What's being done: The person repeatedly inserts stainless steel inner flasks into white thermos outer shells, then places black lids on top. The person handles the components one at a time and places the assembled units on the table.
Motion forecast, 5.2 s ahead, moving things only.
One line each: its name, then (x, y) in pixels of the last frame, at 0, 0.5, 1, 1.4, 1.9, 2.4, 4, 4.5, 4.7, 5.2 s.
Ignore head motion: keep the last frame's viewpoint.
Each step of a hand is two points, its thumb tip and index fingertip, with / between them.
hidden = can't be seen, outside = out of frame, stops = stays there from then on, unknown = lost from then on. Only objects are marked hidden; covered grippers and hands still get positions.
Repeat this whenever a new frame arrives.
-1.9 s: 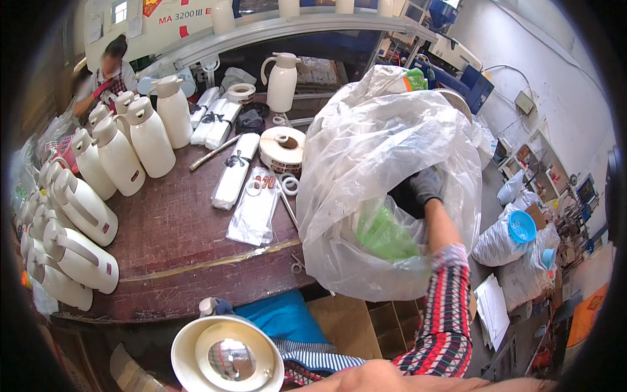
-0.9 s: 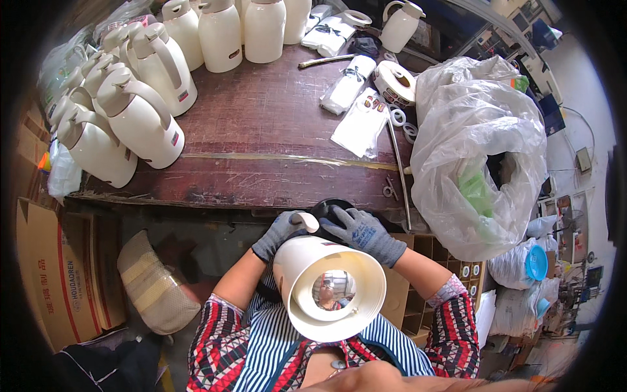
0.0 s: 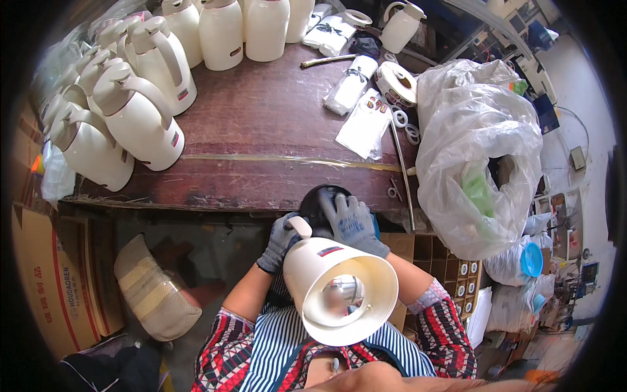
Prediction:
white thermos shell with handle: (335, 286) (339, 282) (332, 280) (301, 275) (299, 257) (322, 230) (357, 249) (366, 260) (357, 248) (323, 247)
black round lid: (323, 207) (320, 205) (353, 182) (347, 185) (359, 252) (399, 228) hidden (420, 268) (407, 259) (376, 238)
shiny inner flask: (342, 296) (350, 291) (336, 287) (309, 275) hidden hidden hidden hidden hidden hidden
left hand: (309, 222)/(303, 227) (313, 229)/(306, 225) (294, 232)/(295, 226) (235, 227)/(250, 234) (248, 220)/(248, 218) (238, 221)/(233, 213) (306, 282)/(309, 281) (282, 238)/(276, 236) (299, 254)/(291, 252) (255, 238)/(249, 236)
right hand: (321, 224)/(322, 198) (329, 229)/(335, 201) (350, 200)/(355, 180) (330, 205)/(339, 167) (351, 311)/(348, 246) (400, 247)/(393, 200) (382, 255)/(378, 222) (431, 265)/(426, 223) (412, 231)/(390, 210) (371, 217)/(364, 193)

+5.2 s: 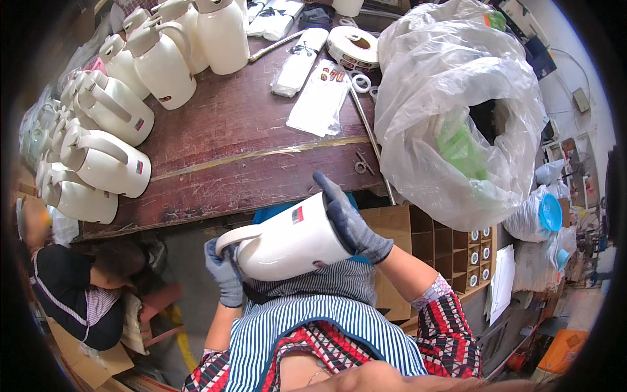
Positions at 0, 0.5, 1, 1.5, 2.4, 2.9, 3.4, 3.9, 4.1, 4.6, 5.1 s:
white thermos shell with handle: (289, 240) (261, 237) (260, 236) (261, 236) (262, 234) (264, 235) (264, 234) (262, 240) (256, 224) (135, 126) (146, 131)
white thermos shell with handle: (163, 69) (163, 69) (163, 69) (163, 69) (163, 69) (163, 69) (163, 69) (163, 69) (163, 69) (163, 69) (159, 86)
black round lid: (338, 223) (302, 220) (301, 218) (299, 218) (299, 220) (304, 218) (306, 217) (310, 225) hidden hidden hidden
small metal key tool: (362, 165) (358, 169) (350, 188) (352, 192) (341, 183) (334, 178) (310, 201) (301, 220) (331, 199) (328, 158) hidden
left hand: (229, 242)/(224, 240) (209, 237)/(206, 233) (207, 233)/(206, 233) (207, 230)/(207, 232) (210, 230)/(210, 229) (211, 232)/(210, 230) (212, 230)/(212, 231) (209, 232)/(212, 230) (194, 236)/(185, 234) (146, 89)/(146, 90) (142, 51)/(148, 33)
right hand: (326, 203)/(318, 177) (360, 170)/(363, 162) (353, 174)/(355, 162) (351, 203)/(342, 190) (337, 202)/(335, 183) (341, 190)/(340, 182) (324, 210)/(318, 192) (316, 222)/(304, 216) (331, 207)/(328, 194) (326, 163)/(328, 155) (336, 167)/(339, 154)

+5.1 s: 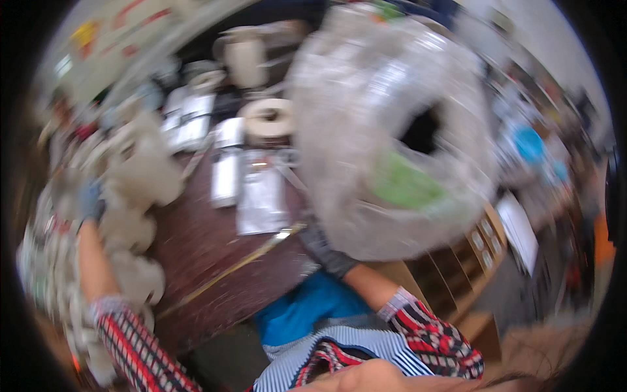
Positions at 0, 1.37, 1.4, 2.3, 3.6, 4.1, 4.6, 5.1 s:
white thermos shell with handle: (122, 223) (381, 316) (381, 316) (306, 316) (351, 328) (354, 331) (337, 332) (262, 355)
shiny inner flask: hidden (501, 232) (507, 242) (393, 284) hidden hidden hidden (268, 361)
left hand: (94, 199)/(91, 179) (418, 313)/(425, 258) (446, 315)/(458, 254) (259, 311)/(245, 291) (302, 313)/(290, 292) (305, 321)/(297, 299) (276, 325)/(265, 306) (270, 326)/(268, 317)
right hand: (305, 243)/(303, 230) (511, 234)/(526, 201) (516, 241)/(532, 201) (426, 290)/(409, 278) (386, 314)/(373, 299) (373, 324)/(361, 306) (380, 326)/(368, 301) outside/(267, 370)

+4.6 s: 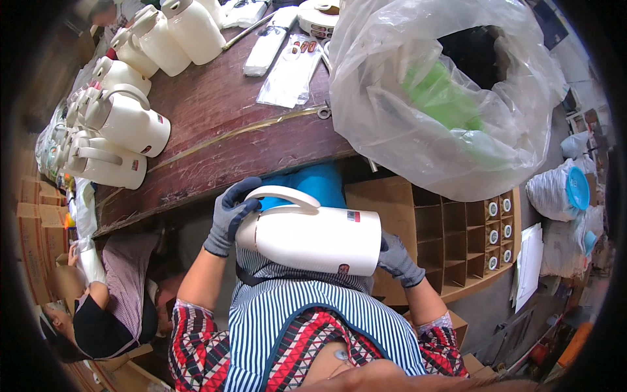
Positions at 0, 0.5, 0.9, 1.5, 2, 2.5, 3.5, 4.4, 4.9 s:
white thermos shell with handle: (312, 238) (228, 231) (205, 232) (245, 263) (271, 263) (267, 262) (264, 229) (177, 229) (180, 202)
black round lid: hidden hidden hidden (337, 164) (273, 180) (266, 178) (289, 146) (219, 212) (282, 167)
shiny inner flask: hidden (223, 231) (206, 233) (250, 263) (287, 273) (287, 273) (281, 229) hidden hidden
left hand: (255, 203)/(255, 180) (252, 206)/(255, 198) (236, 200)/(243, 199) (260, 182)/(267, 182) (264, 187)/(262, 189) (265, 187)/(261, 187) (233, 211)/(238, 210) (195, 194)/(197, 190) (173, 207)/(168, 203)
right hand: (359, 255)/(361, 224) (216, 270)/(191, 210) (491, 68)/(496, 67) (363, 136)/(347, 110) (270, 208)/(258, 174) (256, 194)/(241, 161) (296, 183)/(285, 148) (246, 277)/(199, 209) (260, 160)/(271, 115)

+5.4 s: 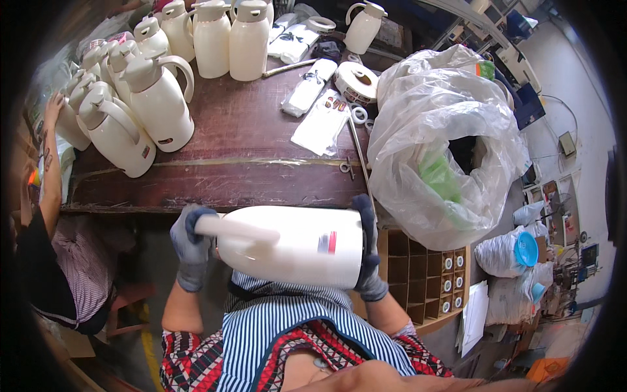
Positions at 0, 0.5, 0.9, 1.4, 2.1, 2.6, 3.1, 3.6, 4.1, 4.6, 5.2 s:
white thermos shell with handle: (287, 245) (296, 234) (266, 234) (260, 233) (319, 250) (295, 253) (296, 251) (267, 250) (290, 263) (324, 271) (296, 248)
black round lid: (362, 249) (362, 242) (313, 220) (306, 214) (353, 253) (324, 263) (328, 254) (296, 254) (323, 261) (374, 272) (349, 244)
small metal key tool: (347, 168) (347, 168) (347, 168) (316, 206) (360, 252) (326, 259) (336, 247) (318, 165) (316, 176) stops
left hand: (218, 225)/(212, 216) (247, 239)/(241, 230) (207, 235)/(204, 227) (213, 223)/(212, 225) (315, 284)/(326, 234) (295, 302)/(322, 260) (308, 304)/(326, 254) (270, 306)/(280, 259) (285, 227)/(295, 210) (274, 260)/(272, 241) (239, 238)/(233, 228)
right hand: (363, 208)/(356, 190) (346, 235)/(344, 209) (322, 189)/(332, 175) (322, 211)/(322, 200) (365, 265)/(360, 248) (349, 281)/(338, 276) (343, 252)/(347, 243) (323, 180)/(318, 172) (329, 313)/(301, 261) (377, 269)/(378, 247) (339, 228)/(340, 198)

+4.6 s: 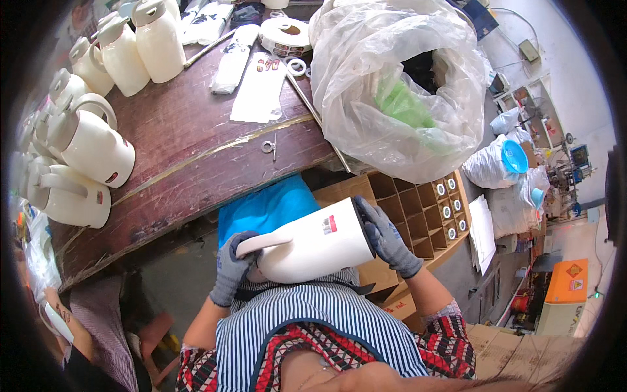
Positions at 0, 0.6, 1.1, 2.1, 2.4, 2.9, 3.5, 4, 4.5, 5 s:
white thermos shell with handle: (312, 243) (273, 231) (230, 239) (152, 223) (88, 212) (74, 201) (64, 187) stops
white thermos shell with handle: (124, 59) (124, 59) (124, 59) (124, 59) (124, 59) (129, 96) (240, 179) (241, 216) (260, 203) (260, 203)
black round lid: (364, 227) (325, 208) (266, 207) hidden hidden hidden hidden hidden hidden hidden
small metal key tool: (269, 147) (269, 147) (270, 183) (270, 184) (277, 128) hidden hidden hidden hidden hidden
shiny inner flask: hidden hidden hidden hidden hidden hidden (480, 228) (448, 235) (467, 229) (486, 229)
left hand: (258, 249)/(250, 230) (216, 240)/(206, 233) (184, 252)/(179, 245) (111, 217)/(107, 215) (84, 179)/(82, 180) (71, 172)/(70, 167) (184, 205)/(201, 200) (183, 193)/(184, 171) (336, 204)/(349, 188) (399, 251)/(395, 179)
right hand: (366, 224)/(361, 199) (308, 195)/(300, 162) (290, 189)/(275, 175) (267, 175)/(267, 175) (277, 138)/(274, 117) (107, 83)/(119, 40) (257, 280)/(237, 284) (445, 231)/(451, 230) (467, 236)/(477, 226) (475, 232)/(456, 189)

